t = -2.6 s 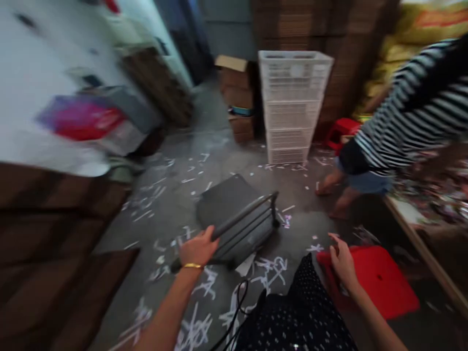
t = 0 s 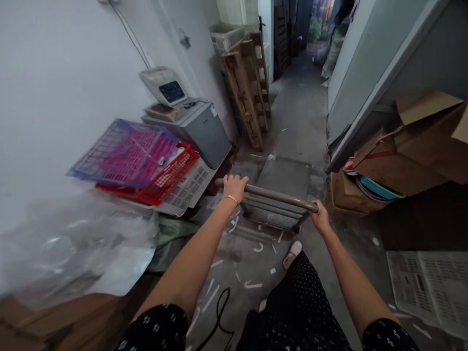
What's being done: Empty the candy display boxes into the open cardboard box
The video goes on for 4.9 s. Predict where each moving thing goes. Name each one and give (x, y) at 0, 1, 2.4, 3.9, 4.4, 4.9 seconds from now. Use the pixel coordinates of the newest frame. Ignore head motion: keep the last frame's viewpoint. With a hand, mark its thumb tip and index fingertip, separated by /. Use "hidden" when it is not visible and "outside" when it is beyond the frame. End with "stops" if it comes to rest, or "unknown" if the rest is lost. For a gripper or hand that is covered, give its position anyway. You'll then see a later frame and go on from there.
grey metal platform trolley: (278, 193) (298, 108) (301, 55) (297, 34) (297, 30) (299, 27)
right hand: (308, 208)/(308, 205) (327, 111)/(329, 112) (311, 54)/(310, 56) (303, 34)/(304, 34) (303, 30)/(304, 31) (306, 28)/(306, 28)

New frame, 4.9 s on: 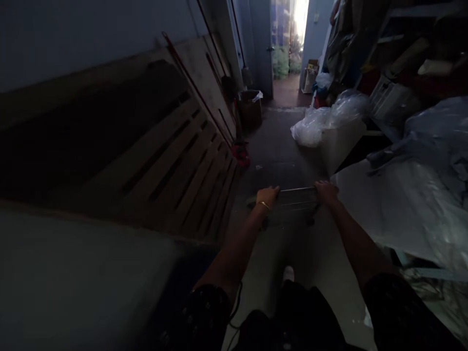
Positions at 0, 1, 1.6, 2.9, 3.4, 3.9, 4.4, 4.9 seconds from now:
grey metal platform trolley: (285, 193) (264, 107) (264, 88) (277, 68) (280, 63) (282, 58) (281, 54) (283, 51)
left hand: (275, 193)/(279, 190) (250, 105)/(253, 108) (252, 85)/(254, 88) (277, 64)/(278, 67) (278, 59)/(279, 61) (279, 53)/(280, 55) (280, 51)/(281, 53) (277, 48)/(278, 50)
right hand: (317, 191)/(315, 189) (274, 106)/(273, 108) (271, 89)/(271, 91) (290, 67)/(290, 68) (290, 62)/(290, 63) (291, 56)/(290, 57) (291, 54)/(290, 54) (286, 50)/(286, 51)

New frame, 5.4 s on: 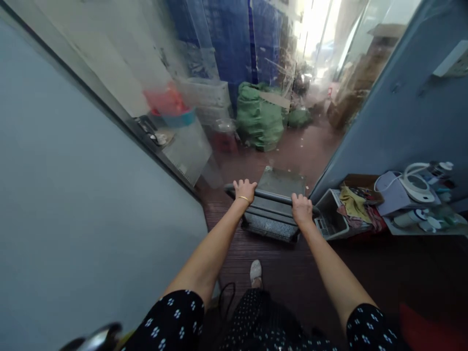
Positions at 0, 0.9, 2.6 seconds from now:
grey metal platform trolley: (276, 203) (272, 163) (306, 127)
clear plastic door curtain: (263, 98) (269, 70) hidden
left hand: (251, 189)/(255, 187) (261, 141)/(265, 141) (305, 109)/(304, 109)
right hand: (296, 201)/(294, 200) (261, 118)/(258, 111) unknown

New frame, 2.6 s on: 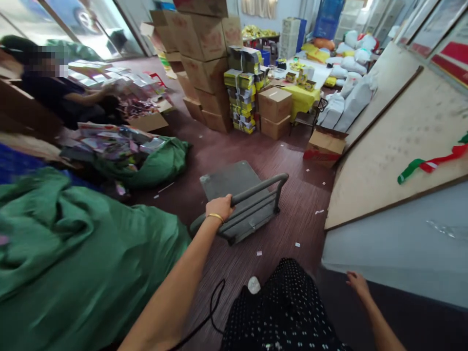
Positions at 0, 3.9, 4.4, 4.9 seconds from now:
grey metal platform trolley: (238, 198) (284, 179) stops

